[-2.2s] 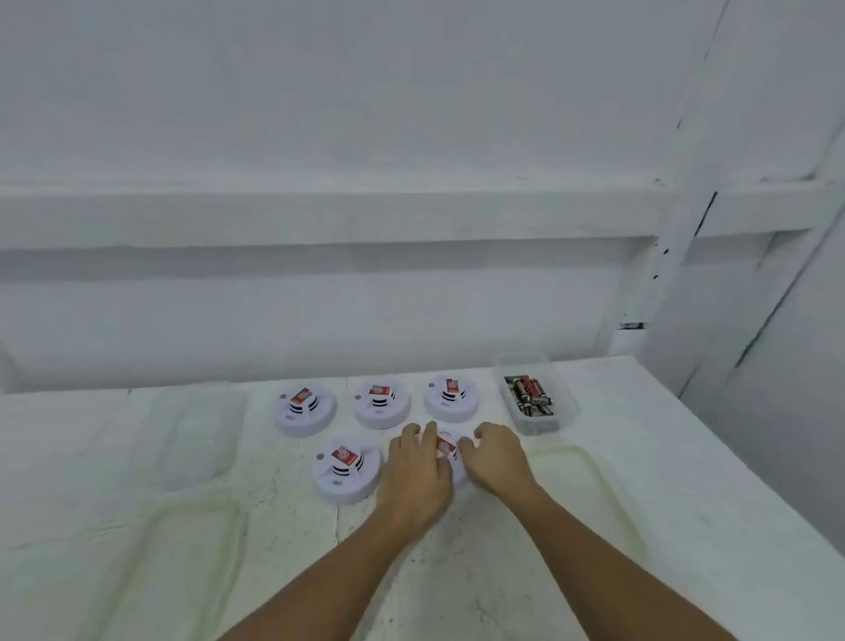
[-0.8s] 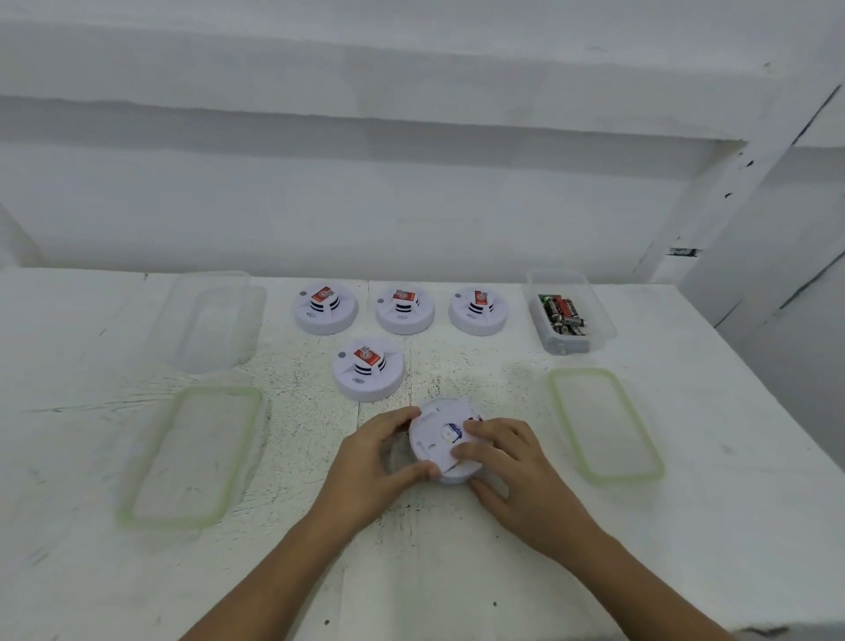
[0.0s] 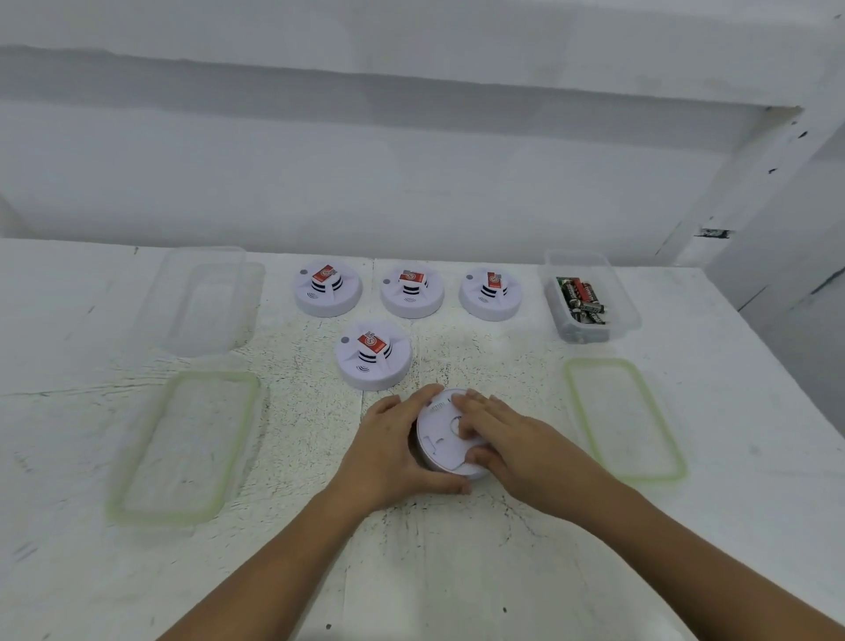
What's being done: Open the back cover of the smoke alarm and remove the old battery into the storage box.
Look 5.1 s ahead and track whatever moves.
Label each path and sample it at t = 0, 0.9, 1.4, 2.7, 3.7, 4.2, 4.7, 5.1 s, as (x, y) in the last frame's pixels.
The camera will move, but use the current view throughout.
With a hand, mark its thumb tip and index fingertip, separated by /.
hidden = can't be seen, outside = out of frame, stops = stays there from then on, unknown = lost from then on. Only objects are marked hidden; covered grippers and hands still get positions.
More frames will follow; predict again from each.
white round smoke alarm: (453, 434) (453, 436) (455, 434) (463, 451) (468, 451) (440, 438) stops
white plastic back cover: (452, 431) (454, 428) (497, 376) (490, 383) stops
blue and yellow battery: hidden hidden (477, 420) (470, 435) (473, 438) (246, 284) (228, 281) (238, 284)
blue and yellow battery: hidden hidden (464, 426) hidden hidden (451, 433) stops
left hand: (472, 492)/(442, 385) (469, 495)/(441, 389) (470, 493)/(446, 397) (460, 417)/(464, 414) (461, 406)/(460, 413) (228, 273)/(234, 275) (224, 284)/(213, 282) (232, 292)/(240, 297)
right hand: (465, 440)/(450, 402) (463, 447)/(465, 434) (505, 372)/(502, 372) (480, 423)/(467, 422) (480, 427)/(469, 423) (477, 427)/(469, 422) (473, 427)/(463, 422) (470, 422)/(461, 417)

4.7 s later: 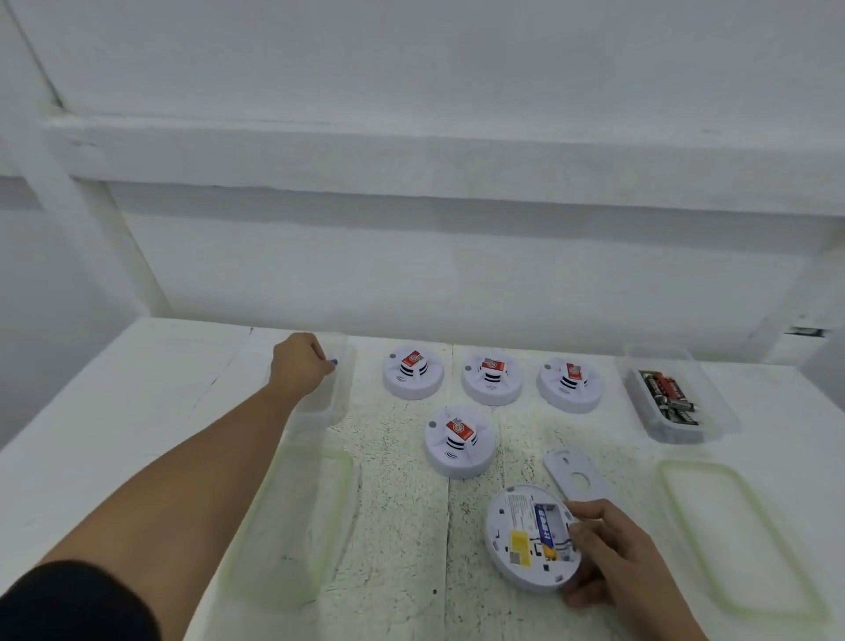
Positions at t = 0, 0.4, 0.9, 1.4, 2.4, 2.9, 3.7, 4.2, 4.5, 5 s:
white round smoke alarm: (533, 537) (531, 536) (529, 537) (548, 550) (547, 556) (548, 558) (535, 541) (530, 537) stops
blue and yellow battery: (333, 362) (339, 365) (344, 370) (350, 375) stops
blue and yellow battery: (544, 530) (544, 530) (540, 529) (540, 537) (545, 538) (539, 535) (364, 377) (335, 365) stops
left hand: (329, 365)/(322, 364) (335, 372)/(340, 378) (438, 395)/(440, 390) (559, 538)/(543, 533) (557, 548)/(561, 539) (558, 548)/(561, 544) (350, 383)/(360, 376) (324, 369)/(325, 368) (331, 374)/(337, 370) (376, 364)/(376, 362)

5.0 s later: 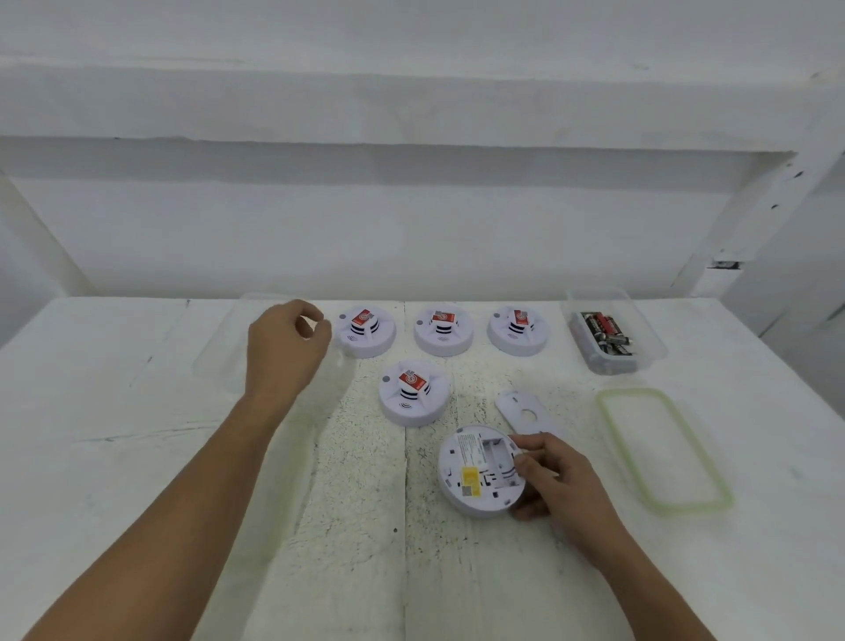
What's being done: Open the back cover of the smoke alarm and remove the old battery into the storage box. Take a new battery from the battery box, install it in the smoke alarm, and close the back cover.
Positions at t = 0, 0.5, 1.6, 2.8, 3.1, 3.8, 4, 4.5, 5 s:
black battery: hidden hidden hidden (520, 436) (519, 439) (499, 455) stops
left hand: (322, 323)/(322, 321) (509, 520)/(468, 421) (511, 516)/(476, 428) (517, 529)/(469, 432) (514, 531)/(468, 433) (510, 524)/(471, 432) (509, 528)/(470, 435) (500, 524)/(466, 437) (501, 526)/(469, 439)
right hand: (517, 456)/(506, 447) (520, 458)/(510, 450) (627, 324)/(613, 328) (533, 450)/(501, 414) (528, 452)/(512, 418) (512, 461)/(491, 440) (508, 468)/(488, 447) (510, 470)/(497, 463) (503, 465)/(489, 455)

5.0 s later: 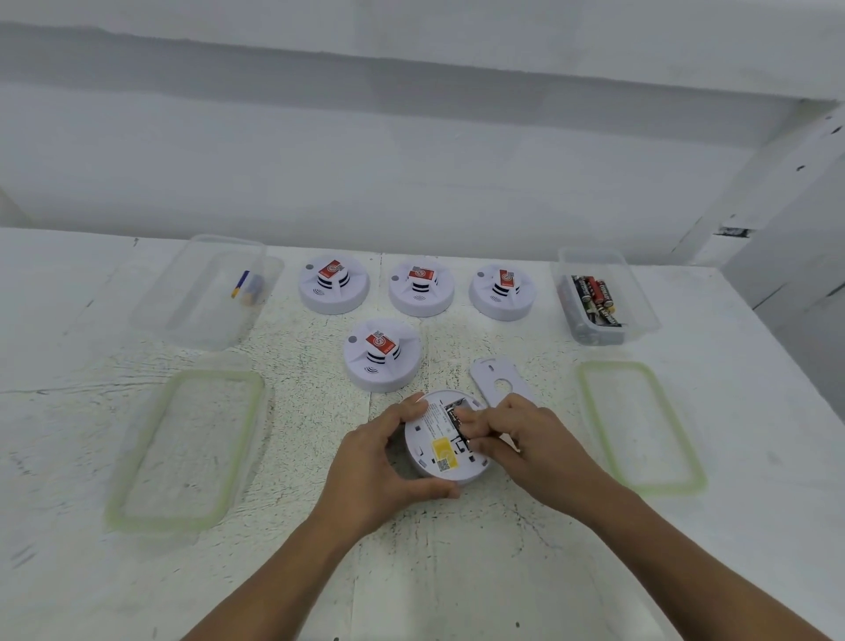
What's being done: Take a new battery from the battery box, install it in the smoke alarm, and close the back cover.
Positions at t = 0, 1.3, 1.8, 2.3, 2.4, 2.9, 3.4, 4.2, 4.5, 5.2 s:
black battery: hidden hidden hidden (569, 288) (545, 303) (472, 413) (473, 422) stops
right hand: (469, 438)/(455, 428) (608, 306)/(613, 307) (603, 286)/(601, 291) (569, 282)/(560, 267) (542, 301)/(537, 289) (461, 411)/(458, 394) (459, 414)/(458, 400) (462, 407)/(461, 379) (461, 404)/(456, 403) (492, 371)/(502, 375)

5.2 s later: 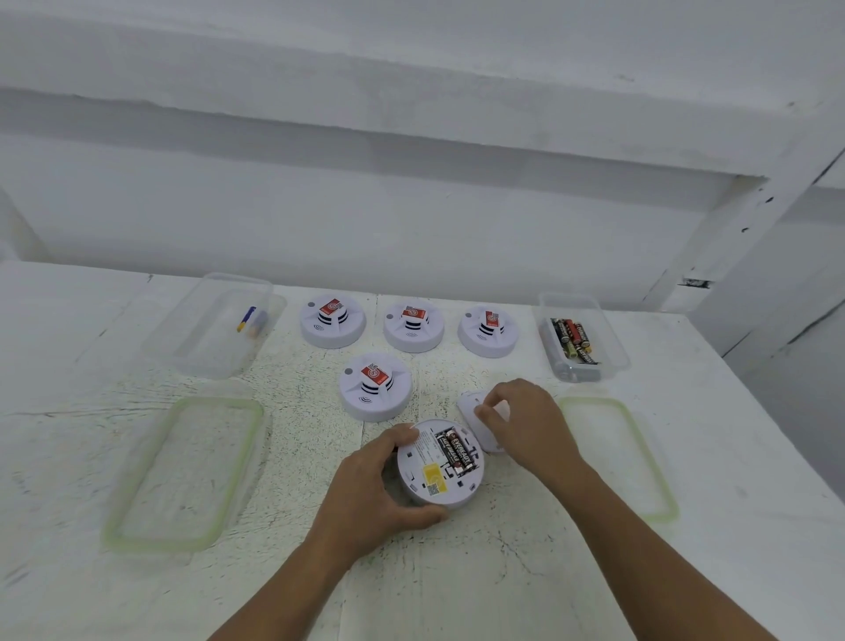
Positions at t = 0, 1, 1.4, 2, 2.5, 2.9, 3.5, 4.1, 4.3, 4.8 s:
white round smoke alarm: (440, 464) (439, 466) (440, 465) (439, 465) (437, 463) (437, 462) (439, 459) (453, 432) (453, 434) (454, 442)
white plastic back cover: (483, 419) (454, 444) (433, 467) (428, 456) (427, 446) (432, 449) hidden hidden hidden hidden
left hand: (449, 521)/(423, 437) (450, 522)/(422, 432) (448, 518)/(415, 423) (446, 522)/(417, 422) (442, 526)/(417, 426) (444, 527)/(419, 430) (425, 459)/(418, 433) (416, 436)/(426, 407) (415, 438)/(428, 409) (417, 442)/(428, 415)
right hand: (477, 402)/(486, 406) (475, 459)/(467, 439) (461, 475)/(446, 463) (436, 482)/(414, 434) (434, 479)/(419, 438) (431, 478)/(421, 435) (459, 468)/(443, 435) (476, 416)/(455, 411) (480, 420)/(457, 423) (482, 430)/(461, 440)

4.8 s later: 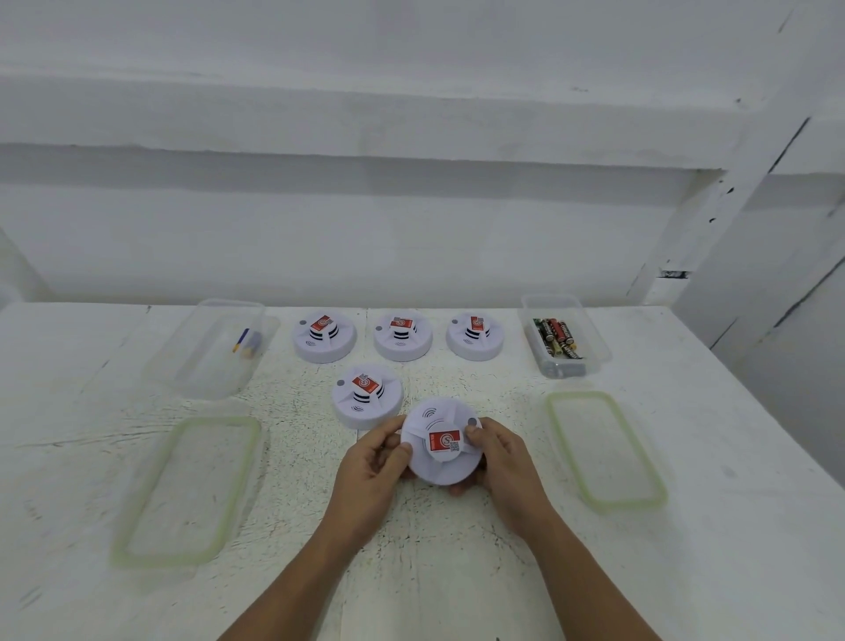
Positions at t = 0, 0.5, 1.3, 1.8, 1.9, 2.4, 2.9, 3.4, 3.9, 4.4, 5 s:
white round smoke alarm: (442, 441) (442, 441) (434, 435) (435, 435) (436, 435) (436, 436) (437, 436) (437, 437) (437, 438) (455, 421) (472, 395)
left hand: (407, 444)/(416, 417) (406, 447)/(414, 418) (407, 444)/(403, 408) (409, 452)/(404, 409) (413, 451)/(404, 408) (415, 454)/(405, 406) (414, 454)/(404, 407) (414, 455)/(404, 407) (413, 456)/(405, 408) (432, 430)/(425, 392) (448, 395)/(449, 381)
right hand: (469, 428)/(449, 439) (467, 427)/(446, 436) (450, 458)/(460, 402) (452, 460)/(460, 405) (452, 460)/(459, 405) (449, 463)/(459, 406) (450, 465)/(459, 406) (450, 465)/(459, 407) (451, 465)/(458, 408) (464, 438)/(475, 391) (481, 397)/(488, 385)

